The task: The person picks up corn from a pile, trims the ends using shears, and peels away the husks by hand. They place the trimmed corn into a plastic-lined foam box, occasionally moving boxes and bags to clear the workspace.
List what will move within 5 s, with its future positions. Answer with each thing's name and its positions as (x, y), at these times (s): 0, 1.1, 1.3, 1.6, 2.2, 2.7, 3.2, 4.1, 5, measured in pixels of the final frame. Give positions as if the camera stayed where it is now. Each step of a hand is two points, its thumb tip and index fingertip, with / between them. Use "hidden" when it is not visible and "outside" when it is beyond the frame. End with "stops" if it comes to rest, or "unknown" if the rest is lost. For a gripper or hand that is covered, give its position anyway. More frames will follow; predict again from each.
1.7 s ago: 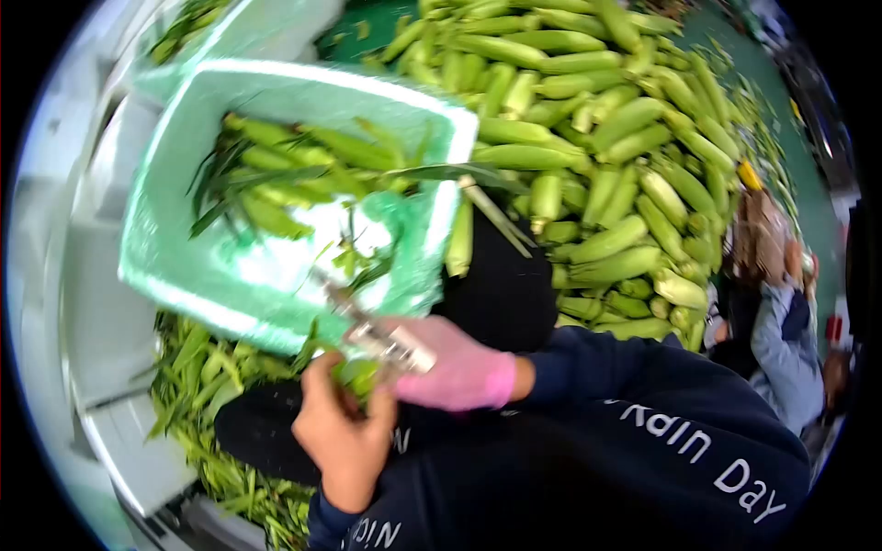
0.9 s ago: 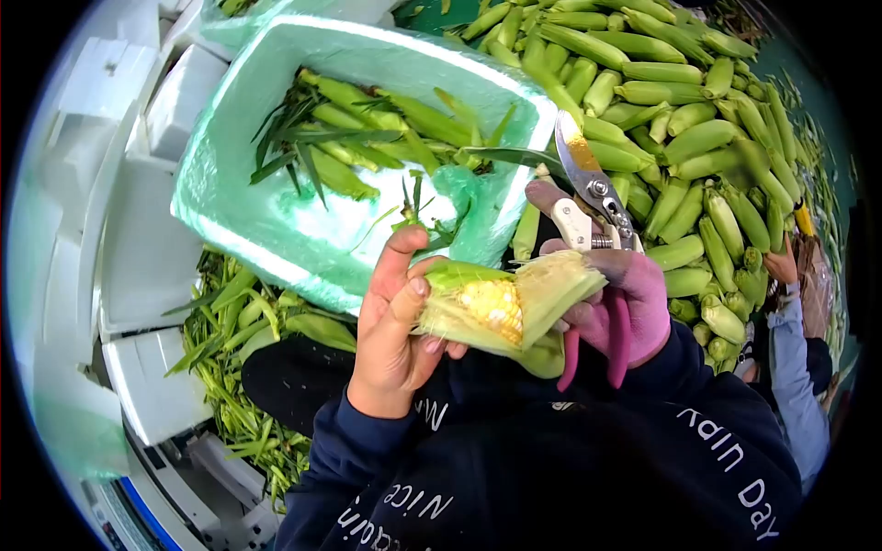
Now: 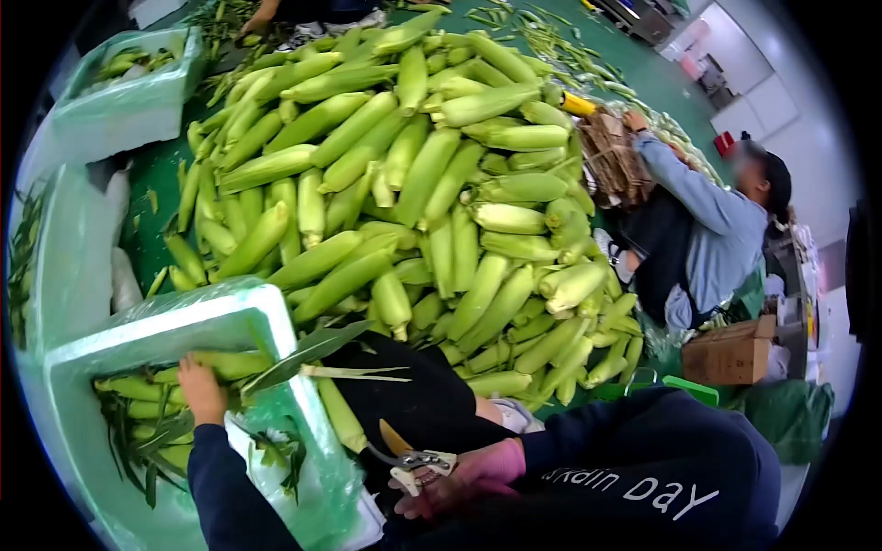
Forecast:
pink-handled pruning shears: (420, 466) outside outside outside hidden hidden outside outside outside
green ear of corn: (225, 365) outside outside hidden outside hidden outside outside outside
left hand: (215, 385)/(205, 366) outside outside unknown
right hand: (443, 498)/(399, 490) outside outside outside outside unknown

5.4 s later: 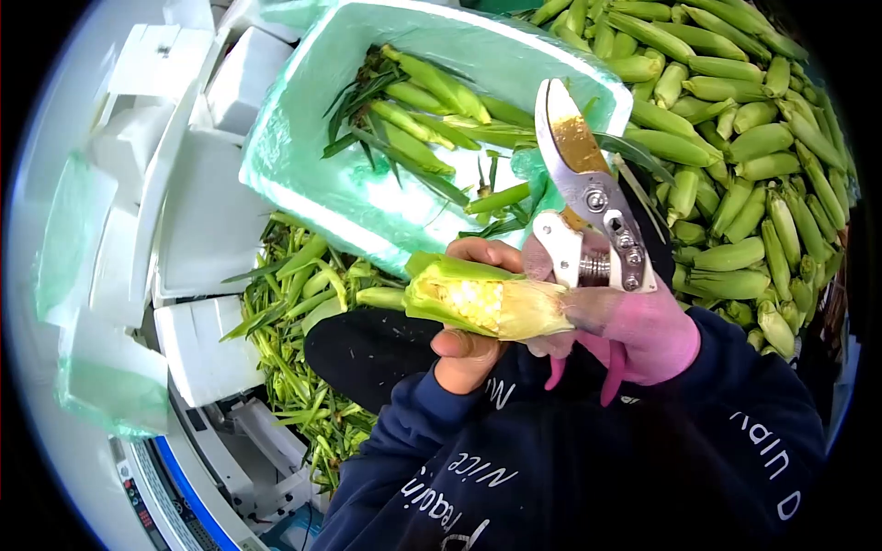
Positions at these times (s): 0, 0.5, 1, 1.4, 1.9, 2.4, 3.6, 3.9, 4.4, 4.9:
pink-handled pruning shears: (602, 220) hidden (730, 191) (565, 178) (369, 358) (213, 434) (319, 388) (318, 381) (437, 363) (598, 208)
green ear of corn: (475, 298) (829, 174) hidden hidden hidden hidden hidden hidden hidden hidden
green ear of corn: (440, 84) (440, 84) (446, 105) (446, 159) (350, 397) (337, 454) (309, 429) (322, 405) (351, 323) (533, 233)
left hand: (429, 363)/(492, 244) (454, 92)/(453, 91) (443, 110)/(452, 89) (466, 187)/(441, 150) (376, 440)/(355, 378) (293, 457)/(301, 415) (289, 446)/(297, 419) (294, 423)/(310, 389) (339, 333)/(377, 310) (504, 267)/(476, 271)
right hand: (561, 303)/(535, 274) (843, 224)/(835, 210) (712, 198)/(708, 187) (562, 231)/(557, 172) (393, 399)/(384, 379) (219, 453)/(212, 428) (336, 421)/(329, 400) (329, 419)/(320, 392) (437, 367)/(410, 336) (562, 246)/(550, 216)

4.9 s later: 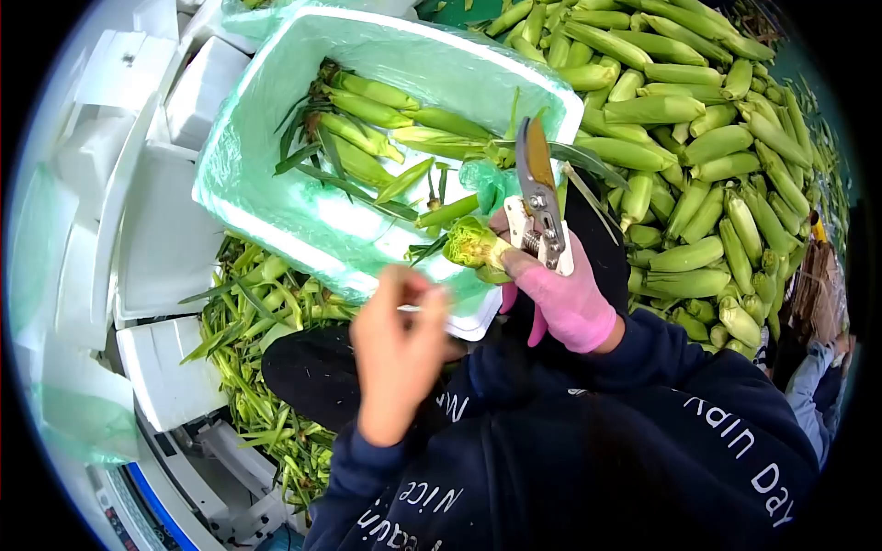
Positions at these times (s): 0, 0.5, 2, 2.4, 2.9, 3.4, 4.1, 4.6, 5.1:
pink-handled pruning shears: (542, 220) (618, 171) (581, 289) (478, 288) (432, 342) (318, 350) (354, 370) (321, 390) (228, 422)
green ear of corn: (475, 248) (544, 214) hidden hidden hidden hidden hidden hidden hidden
green ear of corn: (438, 142) (438, 142) (460, 197) (341, 247) (362, 390) (291, 421) (272, 384) (273, 392) (317, 484)
left hand: (446, 285)/(419, 289) (478, 179)/(495, 205) (460, 152)/(468, 168) (308, 209)/(336, 198) (363, 383)/(384, 343) (262, 417)/(280, 392) (227, 424)/(234, 398) (237, 435)/(245, 400) (278, 478)/(290, 432)
right hand: (505, 260)/(493, 230) (601, 201)/(572, 178) (595, 327)/(534, 313) (486, 363)/(446, 272) (473, 377)/(436, 352) (334, 400)/(323, 367) (377, 407)/(345, 362) (346, 424)/(325, 396) (247, 447)/(248, 442)

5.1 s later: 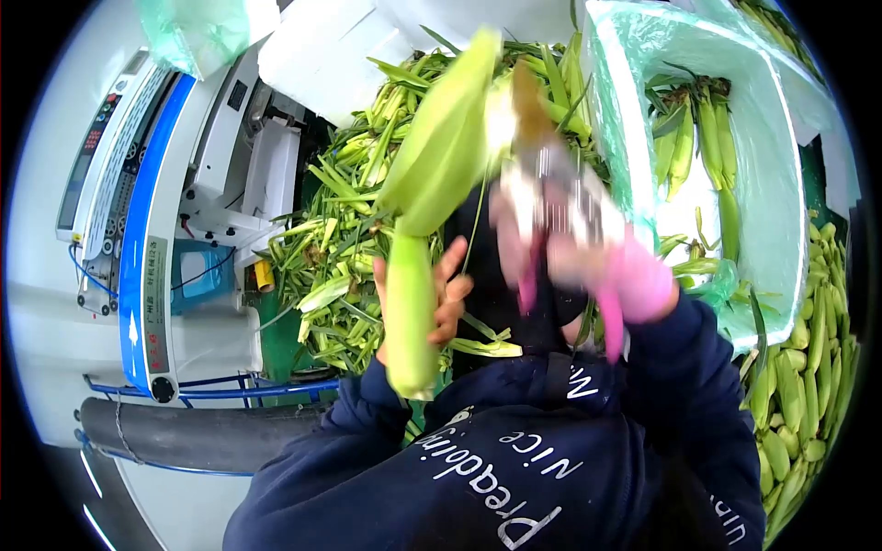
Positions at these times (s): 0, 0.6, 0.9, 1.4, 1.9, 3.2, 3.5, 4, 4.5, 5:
pink-handled pruning shears: (550, 193) (667, 287) (725, 332) (782, 411) hidden (697, 307) (635, 297) (577, 283) (514, 360) (562, 115)
green ear of corn: (411, 310) (588, 306) (661, 336) (743, 387) hidden hidden hidden hidden hidden hidden
green ear of corn: (681, 149) (681, 149) (681, 149) (681, 149) (681, 149) (582, 273) (532, 284) (449, 190) (440, 263) (449, 342)
left hand: (371, 256)/(460, 242) (585, 333)/(600, 280) (644, 384)/(662, 293) (792, 354)/(798, 278) (729, 216)/(731, 210) (665, 263)/(658, 277) (586, 297)/(588, 297) (377, 172)/(404, 146) (416, 174)/(438, 186) (401, 316)/(476, 323)
right hand: (539, 244)/(517, 231) (634, 326)/(629, 296) (698, 370)/(686, 323) (764, 412)/(761, 392) unknown

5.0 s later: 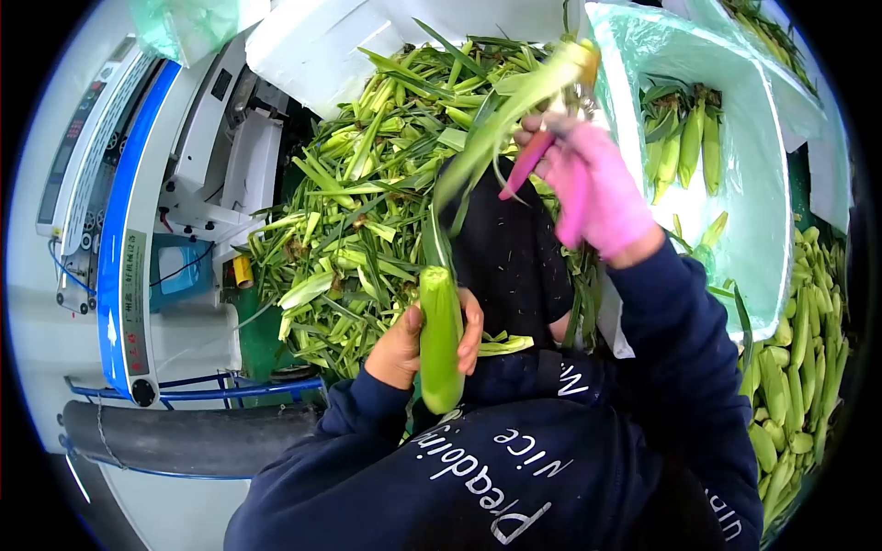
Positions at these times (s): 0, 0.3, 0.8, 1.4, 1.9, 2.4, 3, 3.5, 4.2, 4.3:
pink-handled pruning shears: (571, 113) (577, 265) (635, 311) (752, 347) (784, 365) (786, 475) hidden (703, 536) (705, 233) (696, 230)
green ear of corn: (441, 340) (470, 292) (542, 303) (670, 298) (682, 327) (784, 423) hidden hidden hidden hidden
green ear of corn: hidden hidden hidden (709, 196) (709, 196) (671, 158) (639, 131) (723, 203) (658, 165) (657, 187)
left hand: (400, 314)/(474, 320) (511, 332)/(489, 267) (634, 333)/(613, 303) (721, 347)/(710, 342) (762, 294)/(745, 315) (741, 222)/(733, 223) (654, 158)/(634, 125) (707, 180)/(718, 197) (646, 229)/(620, 163) (639, 239)/(626, 171)
right hand: (562, 120)/(532, 117) (555, 307)/(541, 294) (627, 350)/(626, 314) (732, 362)/(740, 323) (767, 377)/(766, 342) (777, 474)/(775, 467) unknown

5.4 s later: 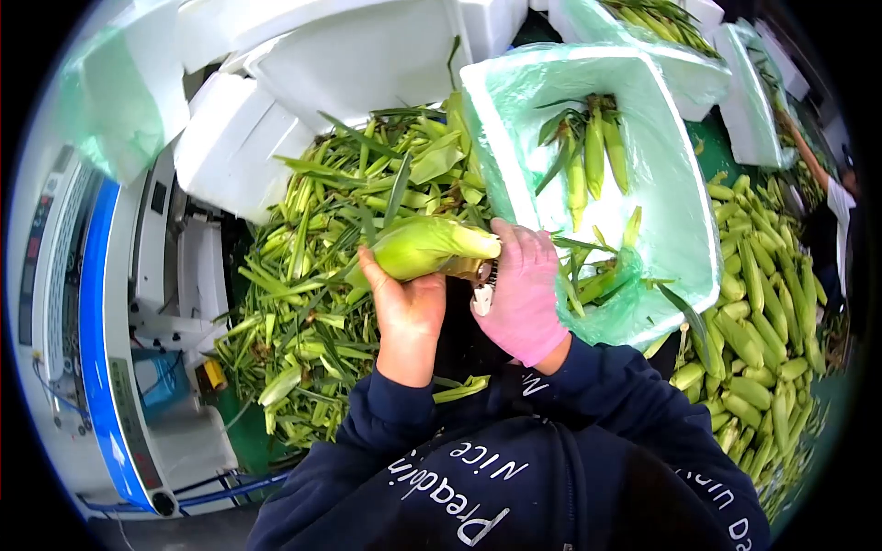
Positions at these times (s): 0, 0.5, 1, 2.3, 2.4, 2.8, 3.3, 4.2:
pink-handled pruning shears: (484, 285) (479, 294) (438, 197) (719, 305) (722, 306) (742, 330) (780, 497) (624, 323)
green ear of corn: (425, 248) (403, 262) (358, 348) (717, 287) (723, 291) (725, 315) (796, 466) hidden
green ear of corn: (576, 182) (576, 182) (576, 182) (576, 182) (576, 182) (576, 182) (537, 155) (515, 283)
left hand: (360, 246)/(396, 224) (338, 262)/(367, 241) (321, 347)/(379, 302) (696, 307)/(698, 272) (702, 299)/(710, 271) (707, 280)/(709, 273) (560, 179)/(556, 172) (509, 248)/(538, 250)
right hand: (489, 280)/(500, 219) (478, 307)/(472, 280) (447, 205)/(426, 217) (701, 314)/(714, 282) (706, 318)/(716, 289) (729, 342)/(720, 323) (780, 478)/(779, 480) (611, 372)/(602, 311)

